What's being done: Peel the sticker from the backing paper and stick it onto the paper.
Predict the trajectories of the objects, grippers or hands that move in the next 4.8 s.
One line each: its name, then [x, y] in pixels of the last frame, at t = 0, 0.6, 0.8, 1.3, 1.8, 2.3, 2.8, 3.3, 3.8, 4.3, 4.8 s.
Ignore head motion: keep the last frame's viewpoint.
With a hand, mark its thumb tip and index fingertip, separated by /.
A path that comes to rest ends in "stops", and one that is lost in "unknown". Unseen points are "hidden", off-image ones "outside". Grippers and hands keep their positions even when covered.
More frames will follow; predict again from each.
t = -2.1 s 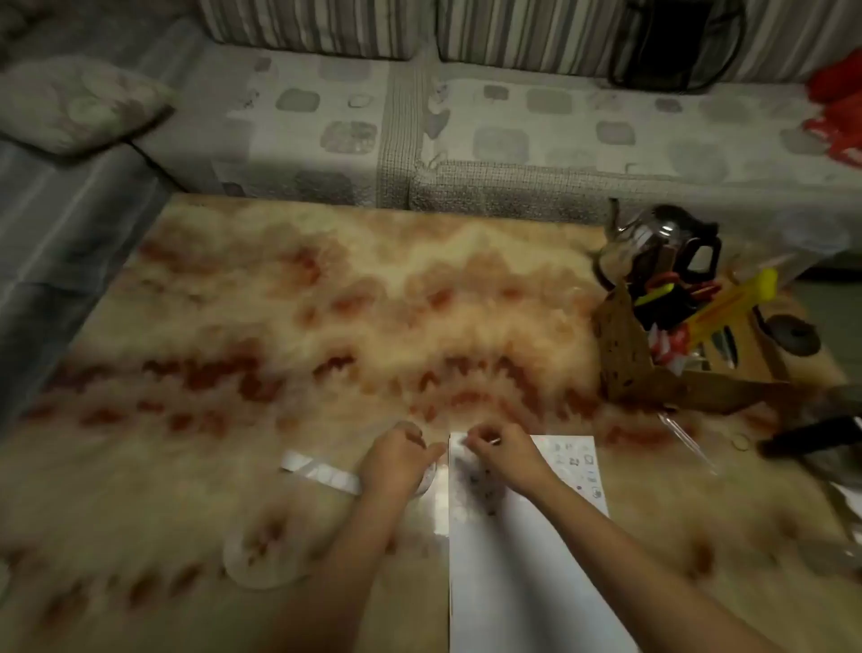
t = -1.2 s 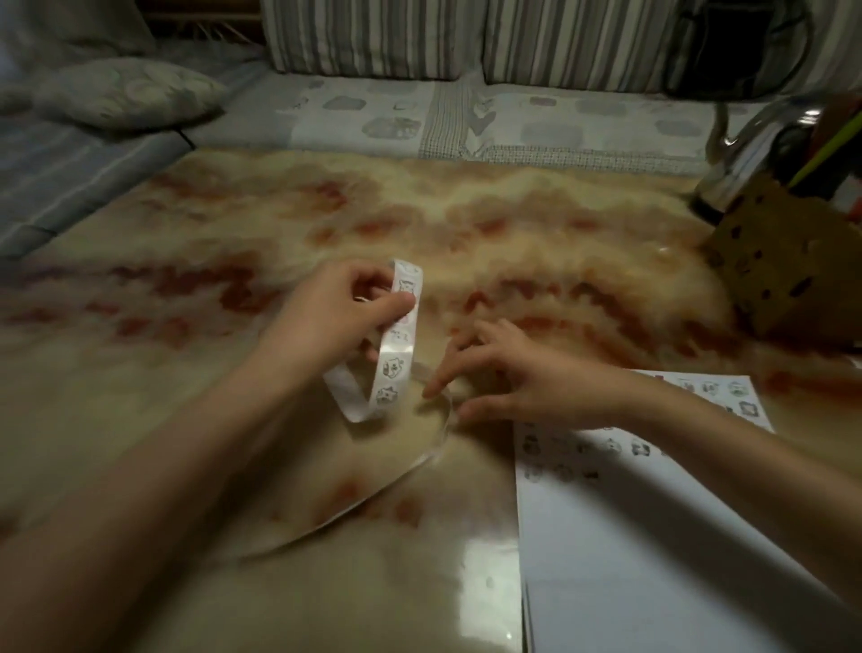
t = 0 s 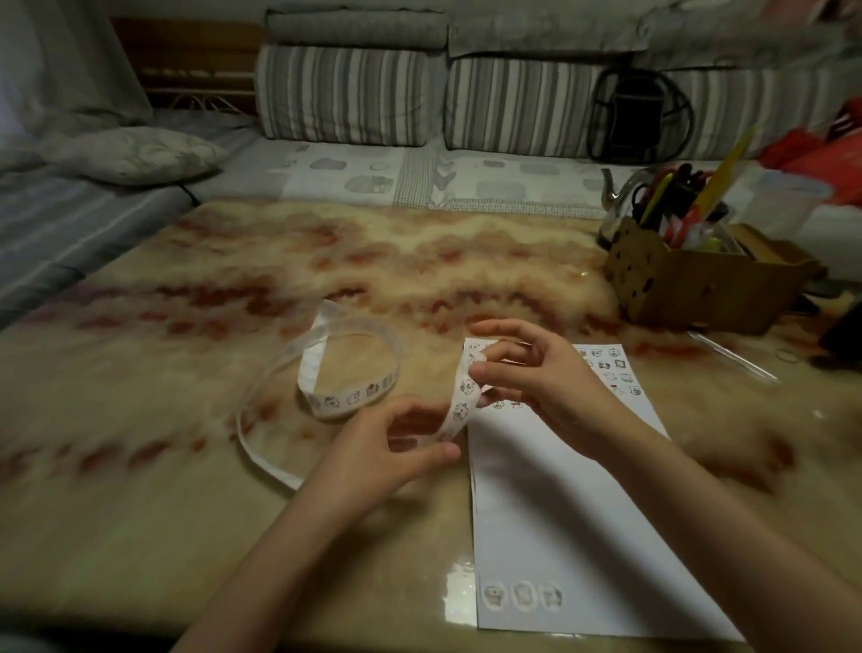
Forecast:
long sticker backing strip: [263, 463] [279, 473] [283, 477] [288, 480] [293, 480] [298, 480] [299, 482] stops
round cartoon sticker: [477, 355] [451, 389] [455, 397] [461, 405] [469, 407] [472, 416] [486, 414] [537, 393] [534, 402] stops
round cartoon sticker: [467, 386] [459, 417] [464, 423] [467, 430] [473, 439] [480, 448] [476, 452] [483, 473] stops
round cartoon sticker: [461, 411] [459, 444] [467, 450] [467, 456] [474, 465] [482, 473] [480, 478] [486, 497] stops
left hand: [462, 452]/[458, 412] [455, 417]/[459, 398] [462, 422]/[463, 400] [466, 427]/[472, 404] [459, 408]/[477, 405] [455, 406]/[477, 411] [454, 410]/[473, 416] [471, 434]/[479, 446] stops
right hand: [470, 376]/[466, 335] [460, 392]/[468, 363] [463, 397]/[468, 387] [470, 405]/[469, 398] [480, 406]/[483, 407] [486, 413]/[489, 417] [493, 415]/[499, 417] [541, 395]/[541, 396] [540, 398]/[539, 400] stops

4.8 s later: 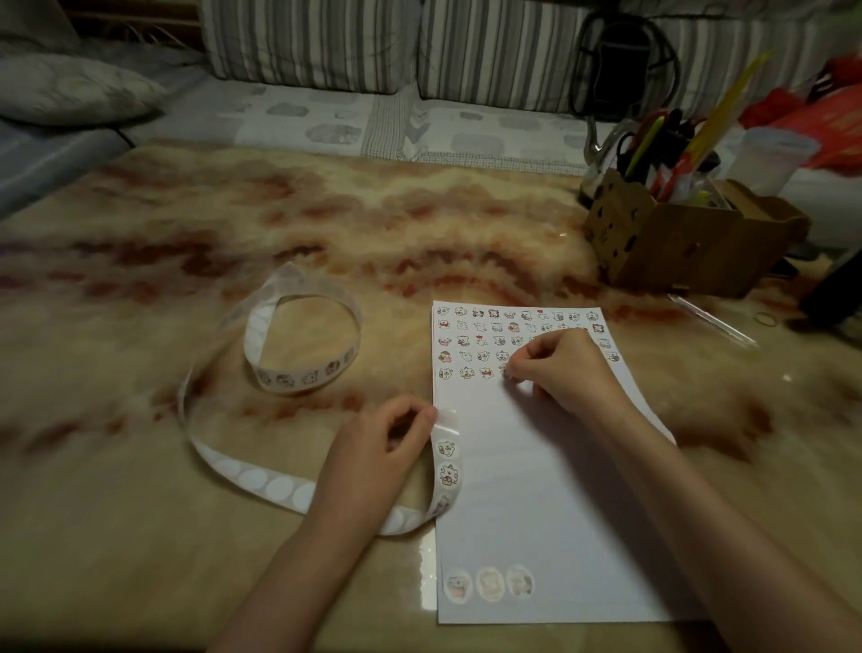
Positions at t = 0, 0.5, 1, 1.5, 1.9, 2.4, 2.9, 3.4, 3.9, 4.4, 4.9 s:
round cartoon sticker: [447, 448] [447, 450] [439, 431] [441, 401] [451, 405] [454, 411] [478, 397] [532, 365] [526, 371] stops
round cartoon sticker: [450, 475] [449, 475] [444, 459] [445, 429] [455, 432] [460, 437] [454, 441] [456, 453] stops
left hand: [435, 412]/[442, 425] [434, 410]/[440, 428] [420, 393]/[434, 408] [414, 359]/[443, 388] [442, 386]/[451, 398] [445, 391]/[455, 406] [439, 396]/[447, 415] [443, 411]/[451, 418] stops
right hand: [513, 370]/[508, 375] [502, 362]/[523, 360] [509, 340]/[511, 348] [451, 403]/[452, 390] [457, 402]/[456, 394] [460, 403]/[462, 407] [486, 393]/[488, 400] [537, 362]/[538, 365] [533, 366]/[531, 371] [531, 366]/[528, 373] [526, 365]/[527, 371]

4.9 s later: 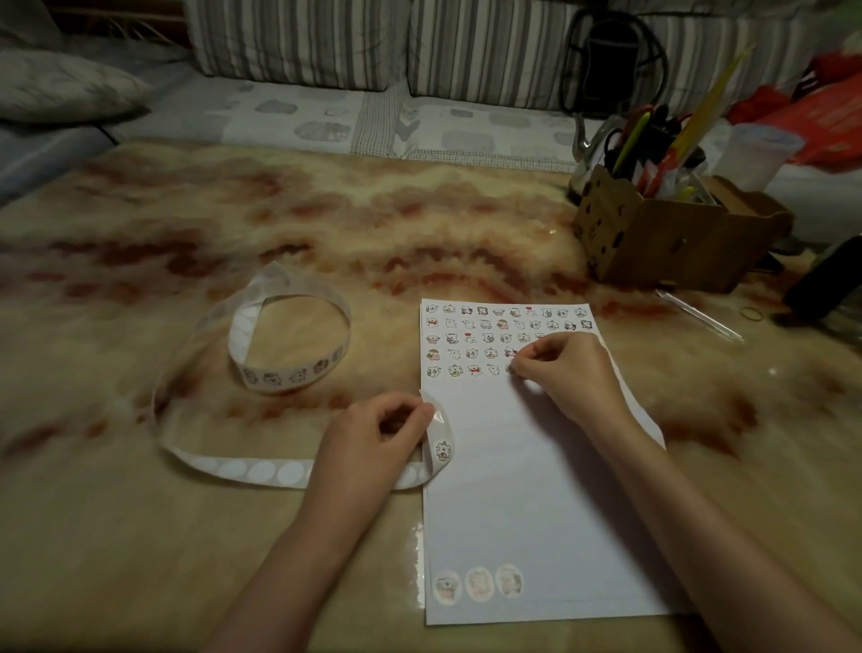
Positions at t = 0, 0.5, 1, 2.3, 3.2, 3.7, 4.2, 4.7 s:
long sticker backing strip: [225, 469] [224, 468] [225, 467] [244, 451] [242, 444] stops
round cartoon sticker: [443, 450] [442, 450] [442, 445] [445, 394] [450, 398] [448, 402] [531, 362] [534, 366]
left hand: [430, 408]/[437, 418] [430, 407]/[435, 417] [427, 403]/[437, 417] [421, 356]/[438, 381] [434, 376]/[448, 397] [433, 379]/[447, 402] [431, 384]/[438, 414] [434, 391]/[439, 420]
right hand: [514, 362]/[515, 368] [519, 350]/[539, 350] [506, 358]/[532, 357] [450, 392]/[457, 385] [454, 393]/[453, 388] [454, 397]/[458, 401] [530, 356]/[533, 363] [537, 357]/[539, 360]

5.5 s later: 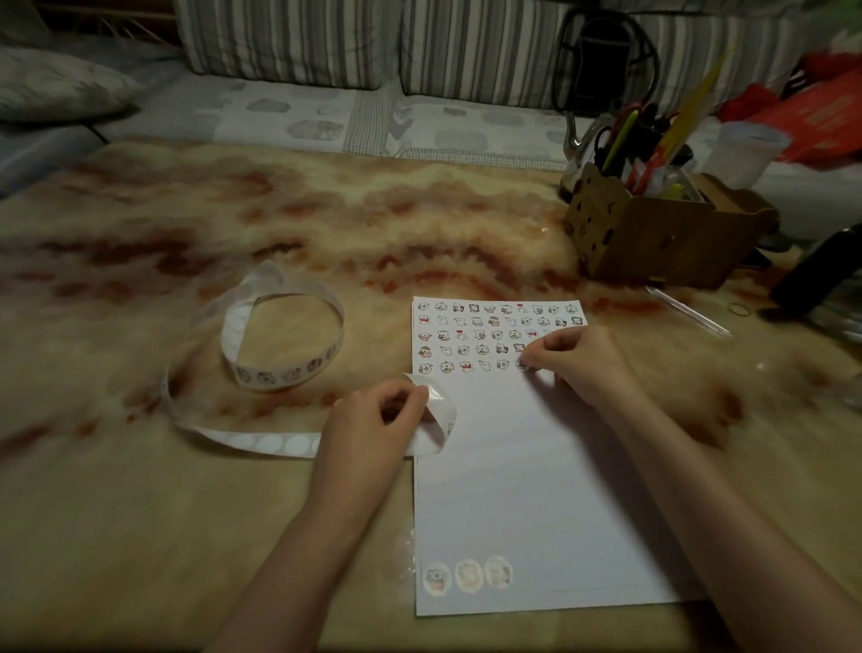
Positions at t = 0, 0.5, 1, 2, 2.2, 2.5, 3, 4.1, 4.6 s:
long sticker backing strip: [229, 439] [230, 438] [230, 439] [235, 438] [240, 433] [247, 429] [246, 427] [235, 420] [233, 419]
round cartoon sticker: [448, 429] [447, 429] [449, 428] [432, 390] [434, 390] [436, 381] [437, 383] [456, 374] [545, 353]
left hand: [424, 388]/[429, 414] [424, 389]/[430, 417] [424, 388]/[429, 415] [400, 350]/[409, 381] [398, 348]/[411, 384] [416, 362]/[430, 388] [423, 369]/[436, 389] [416, 375]/[426, 395] [425, 387]/[426, 402]
right hand: [525, 356]/[521, 361] [514, 359]/[525, 360] [514, 357]/[532, 353] [433, 386]/[437, 372] [435, 391]/[437, 378] [437, 380]/[439, 368] [442, 382]/[441, 371] [457, 373]/[466, 375] [551, 346]/[551, 350]

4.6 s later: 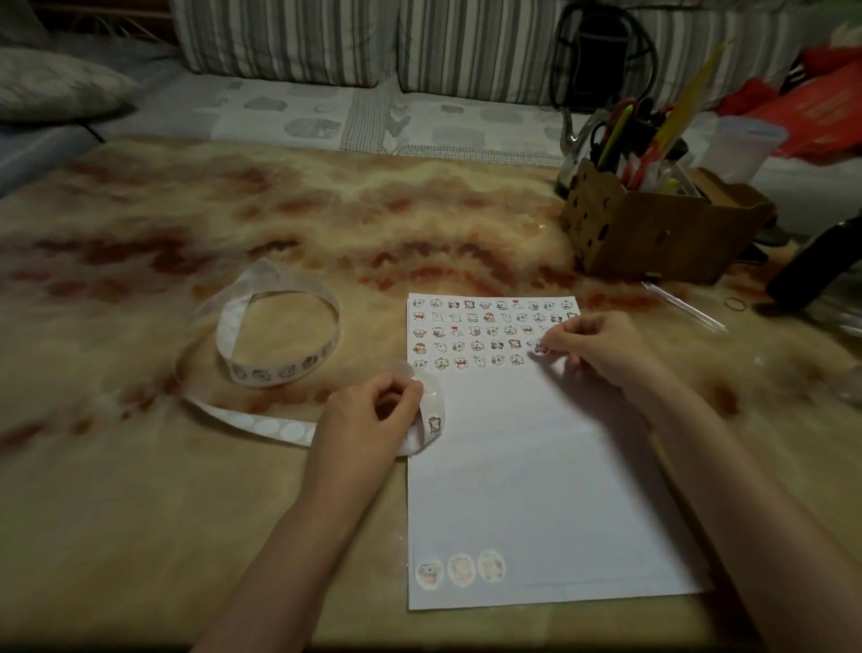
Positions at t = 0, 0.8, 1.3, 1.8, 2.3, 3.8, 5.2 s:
long sticker backing strip: [226, 416] [225, 416] [228, 416] [226, 417] [226, 417] [244, 404] [244, 403]
round sticker with square picture: [435, 424] [435, 424] [436, 423] [434, 425] [434, 424] [430, 391] [558, 356]
right hand: [546, 341]/[546, 346] [539, 351]/[537, 356] [529, 351]/[543, 351] [537, 352]/[551, 345] [528, 347]/[550, 344] [437, 386]/[438, 385] [559, 352]/[557, 356]

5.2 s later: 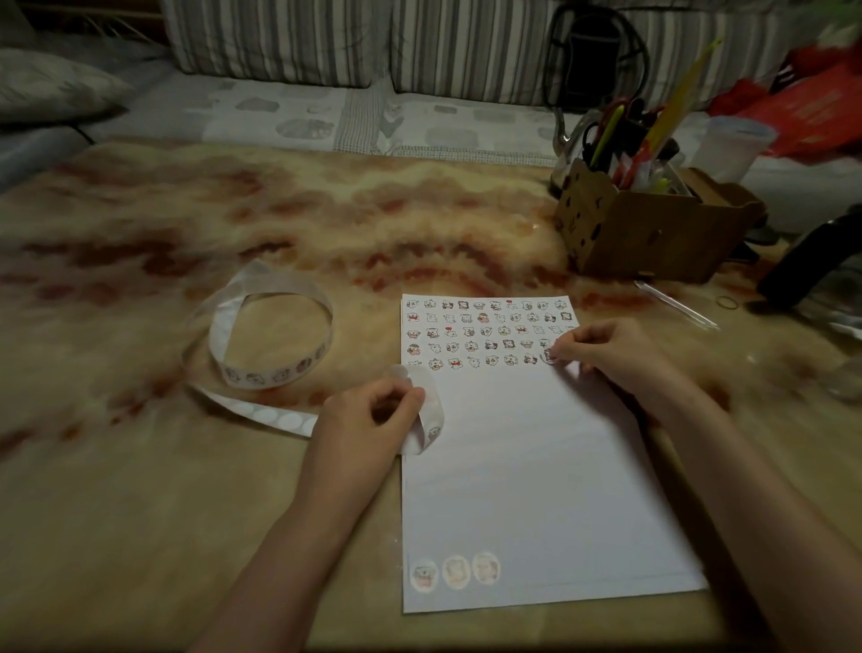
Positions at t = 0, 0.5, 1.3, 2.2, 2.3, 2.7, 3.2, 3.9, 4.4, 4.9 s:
round cartoon sticker: [434, 431] [433, 431] [433, 431] [417, 398] [416, 400] [422, 394] [425, 400] [567, 354] stops
left hand: [418, 391]/[424, 408] [418, 391]/[426, 404] [418, 390]/[423, 407] [394, 359]/[406, 367] [394, 359]/[409, 368] [409, 371]/[419, 390] [409, 374]/[416, 398] [420, 387]/[423, 406] stops
right hand: [553, 352]/[551, 355] [549, 353]/[549, 355] [548, 351]/[562, 346] [418, 396]/[422, 391] [418, 394]/[421, 390] [428, 391]/[426, 385] [435, 397]/[439, 401] [570, 346]/[568, 352] [571, 352]/[567, 355] [562, 352]/[566, 355]

